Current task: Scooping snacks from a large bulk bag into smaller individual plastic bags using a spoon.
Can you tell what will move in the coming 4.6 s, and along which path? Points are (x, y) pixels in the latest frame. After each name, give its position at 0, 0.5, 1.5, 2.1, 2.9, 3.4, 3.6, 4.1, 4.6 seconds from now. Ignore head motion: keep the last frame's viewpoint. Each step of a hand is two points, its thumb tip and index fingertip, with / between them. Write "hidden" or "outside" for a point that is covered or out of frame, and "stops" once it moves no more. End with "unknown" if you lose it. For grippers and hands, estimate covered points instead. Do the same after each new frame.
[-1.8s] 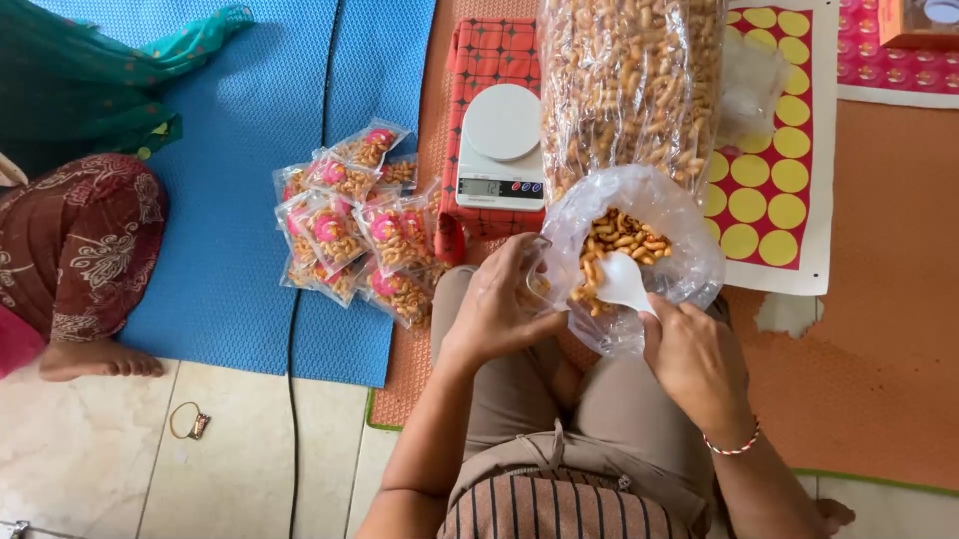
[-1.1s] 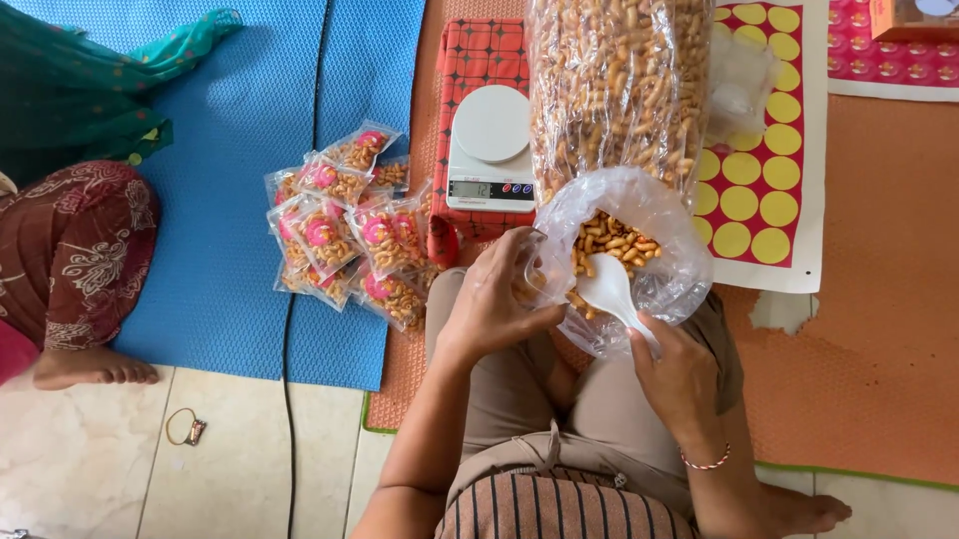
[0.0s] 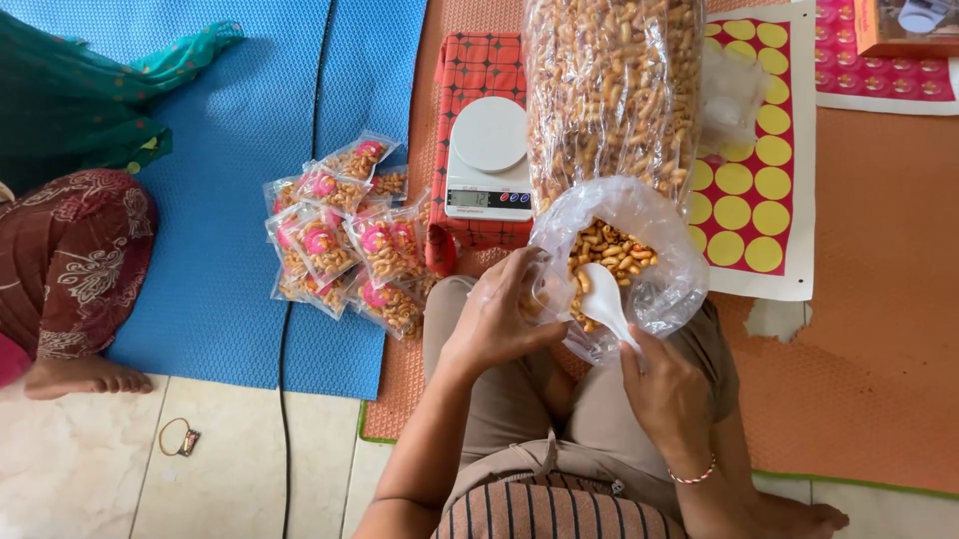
white plastic spoon: (610, 308) (661, 314) (650, 314) (614, 305) (695, 308) (636, 313) (614, 303) (621, 315) (673, 320)
small clear pouch with pink label: (536, 293) (562, 303) (554, 297) (558, 294) (589, 290) (558, 276) (558, 277) (550, 279) (581, 305)
left hand: (558, 328)/(540, 253) (575, 337)/(561, 264) (587, 316)/(554, 263) (590, 322)/(557, 261) (605, 322)/(581, 244) (580, 307)/(547, 231) (578, 308)/(551, 233) (574, 312)/(543, 240) (598, 330)/(576, 257)
right hand: (627, 348)/(636, 326) (678, 365)/(695, 341) (675, 375)/(684, 351) (630, 352)/(640, 326) (734, 379)/(748, 342) (660, 368)/(666, 340) (624, 348)/(636, 325) (633, 358)/(643, 339) (693, 380)/(714, 356)

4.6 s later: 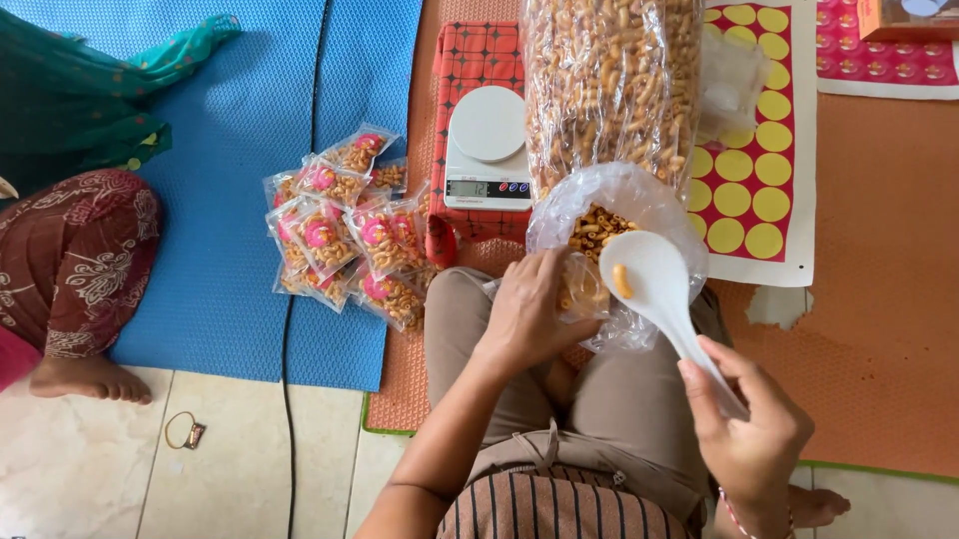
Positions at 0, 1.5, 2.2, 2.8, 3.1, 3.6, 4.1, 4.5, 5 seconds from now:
white plastic spoon: (668, 307) (609, 295) (645, 300) (695, 295) (611, 259) (600, 254) (600, 254) (603, 254) (597, 279)
small clear pouch with pink label: (577, 293) (545, 275) (560, 279) (583, 279) (584, 288) (588, 300) (593, 307) (532, 274) (531, 274)
left hand: (594, 319)/(570, 246) (576, 309)/(536, 235) (575, 309)/(550, 235) (604, 315)/(570, 235) (610, 324)/(574, 241) (605, 313)/(586, 253) (631, 335)/(606, 263) (560, 286)/(523, 235) (564, 288)/(523, 235)
right hand: (689, 367)/(710, 342) (623, 335)/(631, 318) (656, 354)/(669, 328) (719, 356)/(736, 334) (620, 329)/(624, 283) (598, 343)/(609, 304) (601, 305)/(611, 294) (593, 325)/(610, 285) (600, 317)/(611, 296)

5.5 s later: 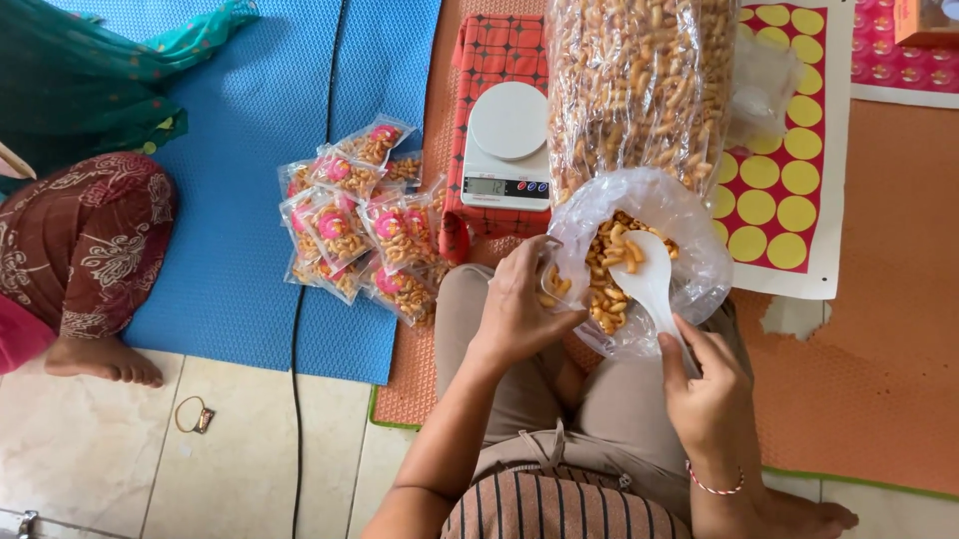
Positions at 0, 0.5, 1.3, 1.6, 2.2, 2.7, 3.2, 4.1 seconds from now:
white plastic spoon: (653, 289) (633, 303) (644, 289) (626, 292) (616, 290) stops
small clear pouch with pink label: (557, 281) (552, 283) (573, 287) (588, 301) (603, 317) (616, 321) (591, 367) (608, 361)
left hand: (583, 304)/(553, 240) (574, 312)/(544, 239) (615, 317)/(563, 241) (617, 331)/(585, 257) (631, 326)/(619, 276) (630, 365)/(614, 276) (622, 374)/(616, 332) (613, 348)/(607, 340)
right hand: (662, 340)/(677, 320) (655, 348)/(666, 329) (666, 353)/(676, 331) (640, 330)/(637, 300) (622, 305)/(620, 305) (629, 335)/(649, 290) (625, 350)/(626, 351) (633, 340)/(666, 312)

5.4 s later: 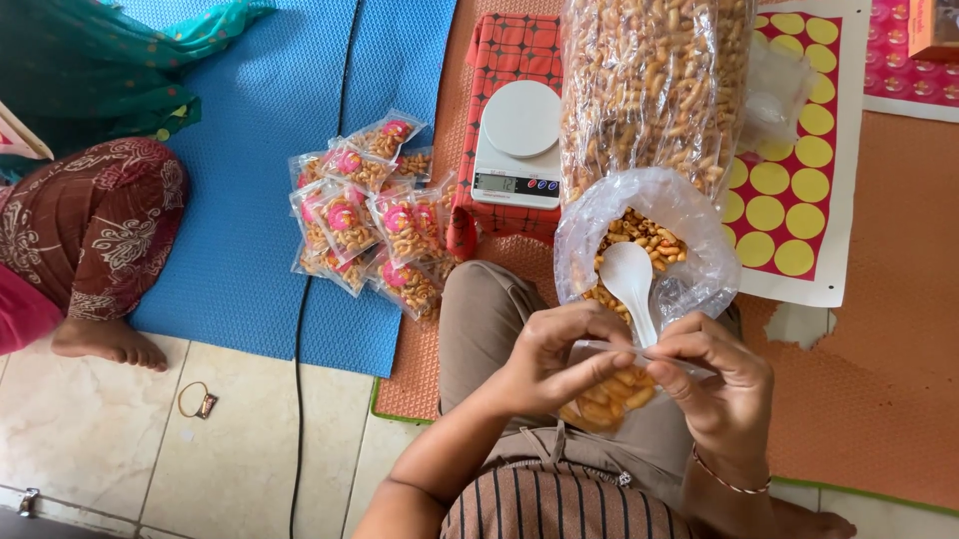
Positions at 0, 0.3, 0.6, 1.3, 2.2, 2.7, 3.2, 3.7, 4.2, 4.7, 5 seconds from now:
small clear pouch with pink label: (611, 386) (614, 383) (615, 381) (596, 327) (507, 165) (511, 110) (508, 111) (508, 111) (508, 110) (354, 186) (361, 212)
left hand: (626, 359)/(627, 353) (629, 361)/(630, 345) (636, 361)/(636, 348) (583, 345)/(617, 303) (513, 197)/(494, 159) (521, 127)/(484, 119) (485, 238)/(481, 227) (466, 147)/(450, 131) (518, 141)/(490, 81) (384, 176)/(335, 176) (395, 220)/(346, 203)
right hand: (655, 369)/(651, 358) (653, 363)/(655, 358) (650, 364)/(655, 359) (627, 356)/(620, 304) (634, 316)/(650, 260) (634, 303)/(648, 262) (641, 306)/(649, 274) (745, 288)/(750, 272) (765, 135)/(794, 112) (736, 112)/(750, 96) (733, 126)/(730, 141)

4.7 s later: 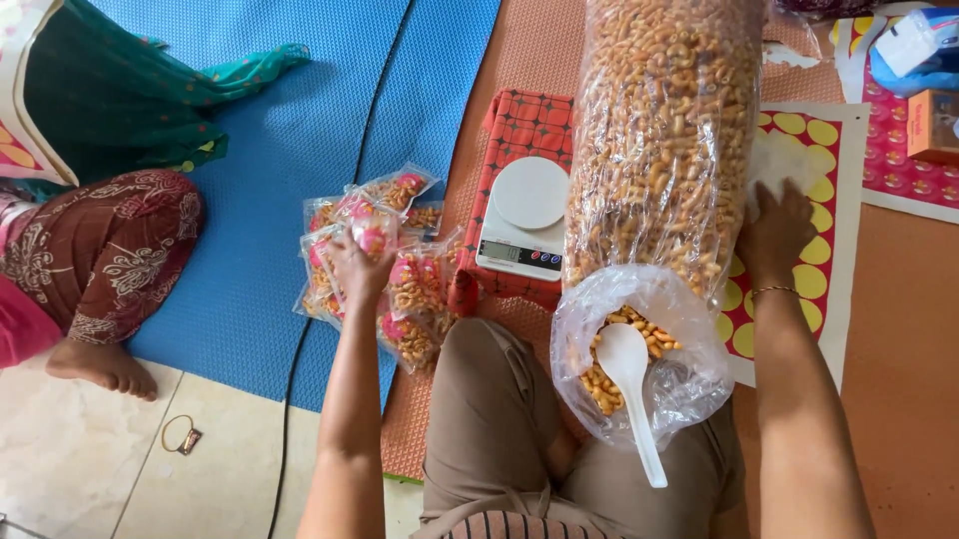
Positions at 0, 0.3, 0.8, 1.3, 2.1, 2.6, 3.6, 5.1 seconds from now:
white plastic spoon: (629, 379) (629, 379) (629, 379) (629, 379) (629, 379) (629, 379) (632, 381) (668, 408)
small clear pouch with pink label: (370, 243) (375, 268) (384, 296) stops
small clear plastic pouch: hidden hidden (772, 217) (659, 458) (621, 493) (572, 447) (564, 422) (579, 405)
left hand: (399, 230)/(350, 225) (405, 271)/(358, 250) (461, 304)/(431, 277) (647, 485)/(682, 452) outside/(652, 432) (605, 517)/(649, 418) (596, 433)/(580, 405) (612, 431)/(580, 385)
right hand: (744, 199)/(758, 185) (741, 214)/(738, 226) (777, 218)/(780, 228) (622, 479)/(630, 445) (643, 480)/(619, 440) (607, 496)/(601, 484) (627, 435)/(639, 420) (692, 467)/(701, 437)

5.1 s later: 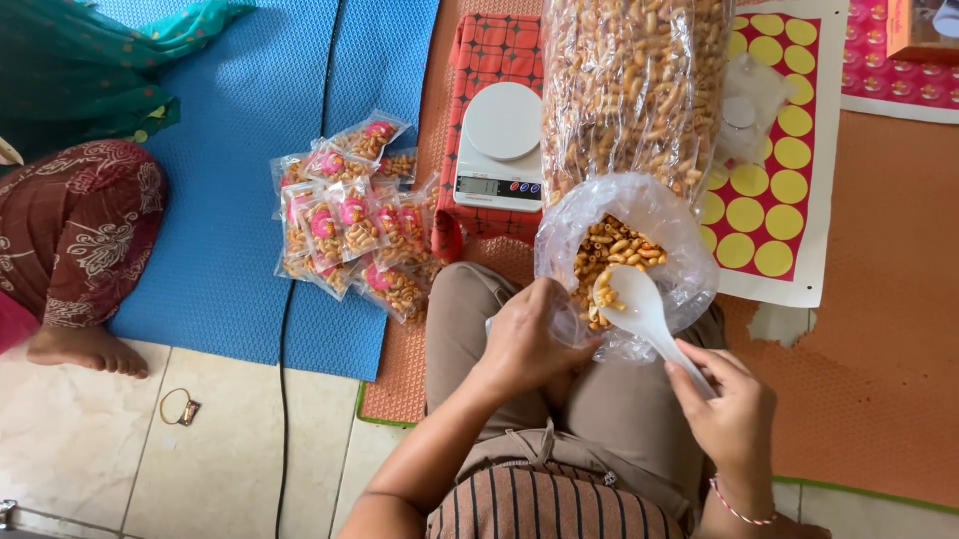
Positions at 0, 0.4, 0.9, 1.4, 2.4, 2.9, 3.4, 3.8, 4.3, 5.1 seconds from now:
white plastic spoon: (649, 319) (668, 317) (659, 312) (659, 307) (627, 317) (674, 328) (658, 318) (656, 291) (622, 242) (617, 294)
small clear plastic pouch: (560, 319) (571, 307) (569, 305) (572, 302) (540, 291) (560, 311) (586, 309) (576, 300) (583, 321) (548, 303)
left hand: (593, 341)/(560, 300) (610, 319)/(589, 277) (611, 313)/(587, 271) (613, 315)/(575, 276) (576, 311)/(536, 269) (592, 329)/(567, 284) (626, 329)/(589, 285) (611, 322)/(573, 278) (615, 361)/(595, 299) (573, 334)/(552, 280)
right hand: (673, 368)/(681, 339) (697, 376)/(707, 346) (687, 376)/(696, 347) (682, 365)/(693, 340) (645, 362)/(657, 340) (713, 374)/(719, 343) (712, 360)/(702, 330) (684, 348)/(691, 309) (627, 276)/(629, 234) (633, 336)/(640, 305)

